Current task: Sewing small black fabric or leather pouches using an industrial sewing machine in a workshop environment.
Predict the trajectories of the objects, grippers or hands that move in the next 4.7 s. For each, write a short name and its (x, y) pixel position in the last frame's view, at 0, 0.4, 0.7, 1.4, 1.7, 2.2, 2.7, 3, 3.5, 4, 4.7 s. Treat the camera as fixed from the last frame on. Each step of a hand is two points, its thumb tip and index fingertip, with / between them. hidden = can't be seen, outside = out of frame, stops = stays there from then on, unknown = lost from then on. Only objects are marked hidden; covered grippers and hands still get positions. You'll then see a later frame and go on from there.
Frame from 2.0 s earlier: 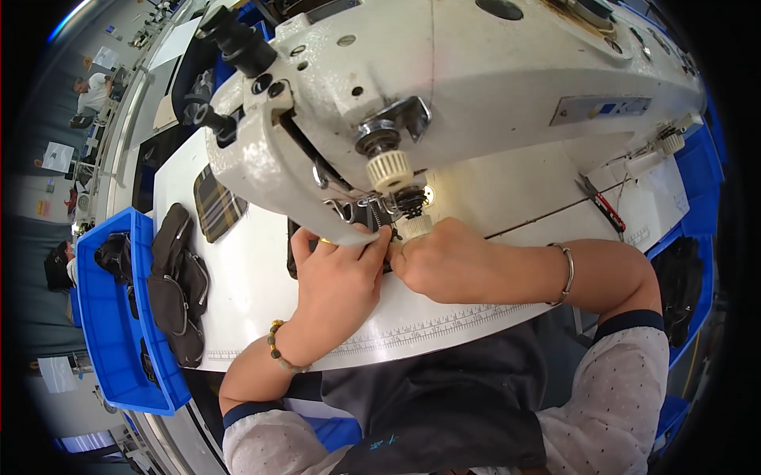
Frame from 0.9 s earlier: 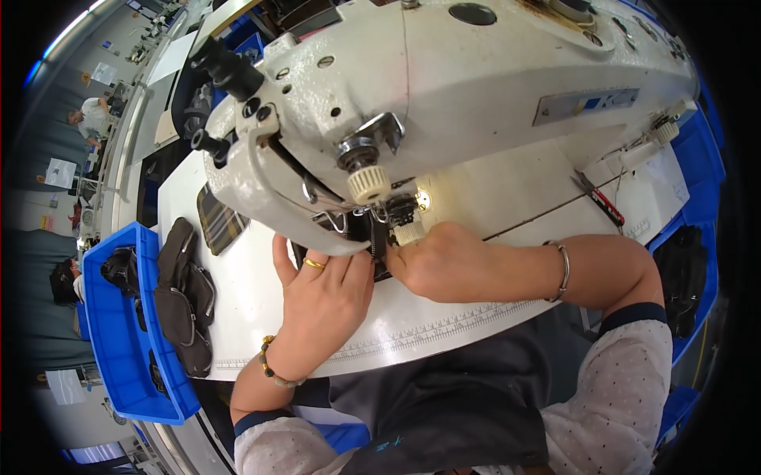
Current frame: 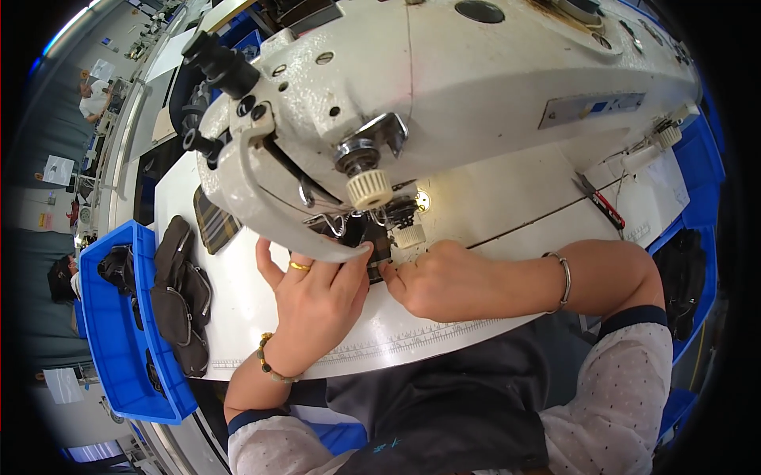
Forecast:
black zippered pouch: (351, 241) (347, 242) (343, 243) (328, 245) (331, 253) (342, 261) (354, 271) (360, 275) (365, 280) (369, 271) (322, 248)
left hand: (355, 271)/(368, 250) (362, 283)/(381, 266) (363, 285)/(383, 263) (366, 250)/(372, 232) (360, 245)/(367, 229) (364, 239)/(369, 223) (371, 229)/(353, 223) (370, 229)/(355, 229) (350, 242)/(365, 229) (346, 230)/(340, 224) (307, 194)/(297, 195)
right hand: (405, 285)/(391, 270) (413, 292)/(416, 283) (414, 293)/(419, 287) (416, 254)/(418, 251) (413, 259)/(416, 255) (413, 256)/(416, 251) (414, 258)/(417, 252) (403, 258)/(399, 248) (406, 267)/(411, 262) (413, 241)/(418, 239) (371, 229)/(377, 215)

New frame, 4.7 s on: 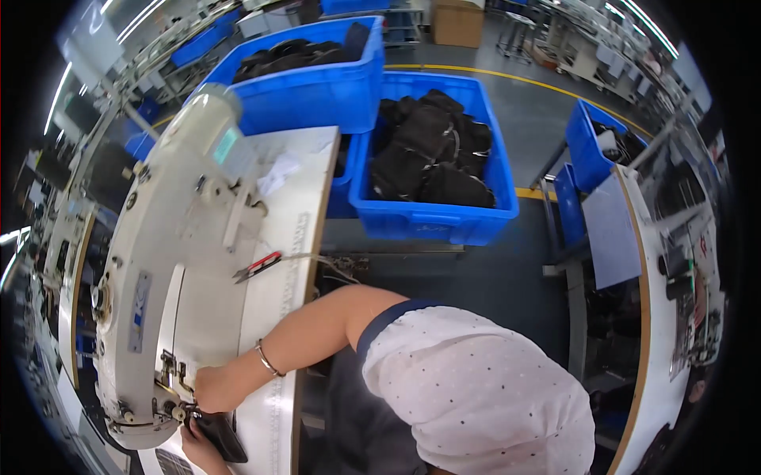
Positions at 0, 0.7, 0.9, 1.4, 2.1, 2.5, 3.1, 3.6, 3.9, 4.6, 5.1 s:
black zippered pouch: (221, 435) (338, 419) (347, 391) (470, 141) (470, 141) (470, 141) (470, 141) (470, 141) (470, 141) (470, 141) hidden
left hand: (195, 416)/(195, 421) (289, 418)/(283, 413) (280, 420)/(274, 408) (281, 402)/(273, 404) (289, 394)/(285, 395) (307, 396)/(303, 400) (330, 377)/(319, 375) (337, 386)/(322, 381) (327, 383)/(312, 376) (365, 397)/(363, 396) (367, 414)/(363, 413)
right hand: (228, 404)/(224, 394) (372, 418)/(368, 411) (401, 384)/(412, 378) (389, 374)/(388, 371) (358, 386)/(360, 377) (342, 381)/(328, 368) (408, 347)/(406, 327) (403, 343)/(402, 323) (368, 379)/(350, 352) (376, 397)/(362, 387) (378, 388)/(373, 385)

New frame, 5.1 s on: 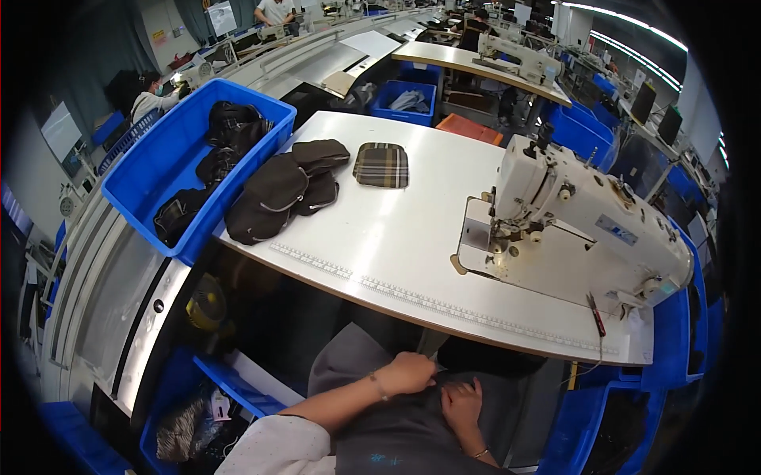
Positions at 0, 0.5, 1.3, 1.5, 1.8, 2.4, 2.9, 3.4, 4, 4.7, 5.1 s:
plaid fabric panel: (380, 165) (381, 160) (432, 254) stops
black zippered pouch: (276, 184) (276, 184) (276, 180) (286, 181) (283, 174) (403, 380) (404, 408) (415, 404) (419, 395) (429, 378) (438, 395)
left hand: (430, 383)/(427, 377) (375, 182)/(376, 180) (279, 186)/(254, 165) (284, 190)/(256, 165) (283, 173)/(261, 158) (379, 370)/(401, 360) (409, 414)/(411, 404) (422, 391)/(414, 391) (400, 388)/(400, 391) (424, 379)/(414, 372) (429, 360)/(434, 358)
right hand: (442, 391)/(444, 387) (451, 393)/(452, 391) (421, 330)/(446, 279) (422, 331)/(447, 281) (422, 325)/(446, 279) (435, 370)/(433, 369) (417, 405)/(418, 389) (425, 407)/(433, 383) (440, 396)/(454, 368) (434, 372)/(448, 364) (450, 365)/(457, 369)

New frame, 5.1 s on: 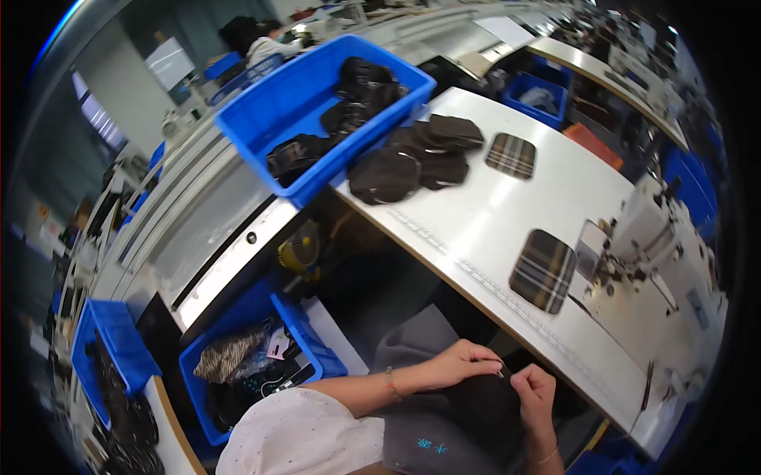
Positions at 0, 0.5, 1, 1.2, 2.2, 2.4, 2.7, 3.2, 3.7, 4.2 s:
black zippered pouch: (487, 404) (519, 288) (534, 279) (531, 280) (528, 282) (531, 280) (545, 269) (548, 264) (553, 259) (555, 261)
left hand: (496, 368)/(500, 367) (559, 262)/(550, 263) (562, 272)/(562, 268) (560, 271)/(562, 266) (561, 267)/(561, 262) (561, 265)/(568, 258) (575, 252)/(587, 244) (580, 247)/(590, 236) (577, 237)/(581, 230) (551, 266)/(569, 258)
right hand: (511, 380)/(515, 385) (542, 329)/(549, 299) (560, 319)/(565, 317) (559, 314)/(561, 302) (557, 319)/(558, 304) (560, 314)/(562, 299) (574, 305)/(578, 286) (578, 299)/(579, 281) (583, 296)/(583, 278) (559, 271)/(562, 271)

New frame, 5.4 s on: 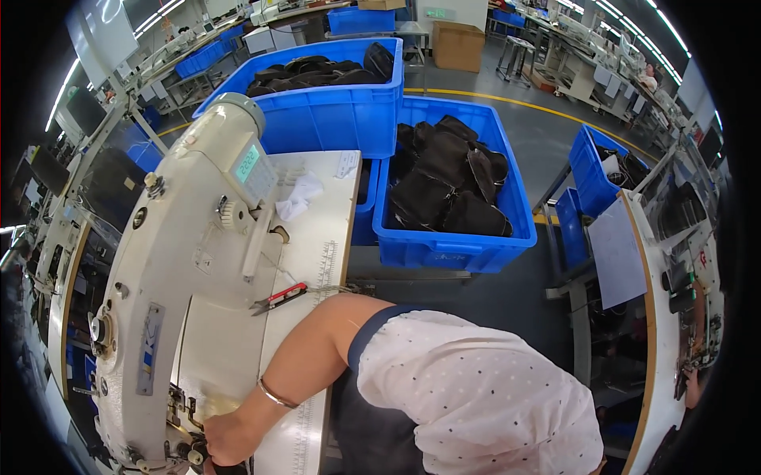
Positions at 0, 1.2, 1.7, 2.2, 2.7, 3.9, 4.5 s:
left hand: (219, 470)/(206, 457) (222, 473)/(208, 460) (224, 468)/(217, 458) (218, 469)/(211, 457) (221, 467)/(209, 456) (248, 464)/(237, 455) (231, 454)/(220, 448)
right hand: (229, 460)/(231, 449) (234, 455)/(233, 445) (238, 462)/(236, 452) (228, 459)/(231, 447) (231, 460)/(232, 450) (283, 452)/(279, 448) (264, 443)/(254, 442)

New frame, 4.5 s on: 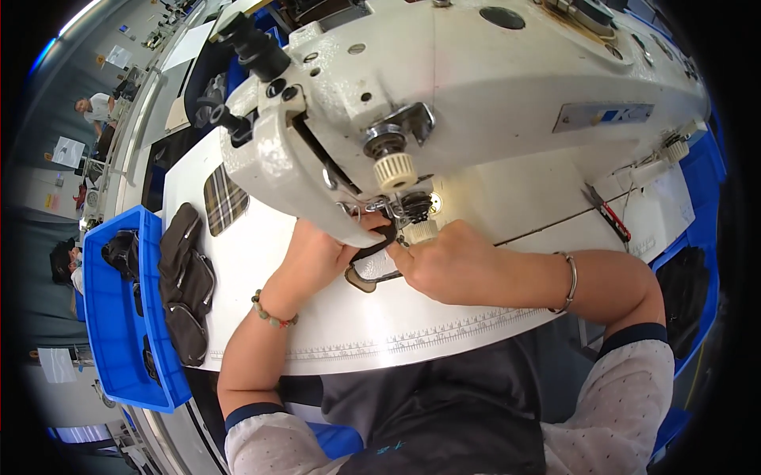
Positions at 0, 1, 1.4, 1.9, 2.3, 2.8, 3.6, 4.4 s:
black zippered pouch: (363, 240) (359, 241) (354, 236) (344, 234) (342, 234) (348, 256) (353, 264) (367, 265)
left hand: (374, 236)/(375, 219) (372, 238)/(379, 223) (382, 236)/(381, 218) (378, 225)/(375, 212) (384, 218)/(369, 208) (376, 212)/(366, 200) (372, 222)/(368, 195) (373, 212)/(364, 203)
right hand: (419, 267)/(414, 255) (424, 263)/(427, 258) (426, 255)/(427, 251) (434, 245)/(435, 241) (431, 246)/(435, 244) (422, 256)/(401, 236) (414, 255)/(398, 236) (420, 240)/(413, 233)

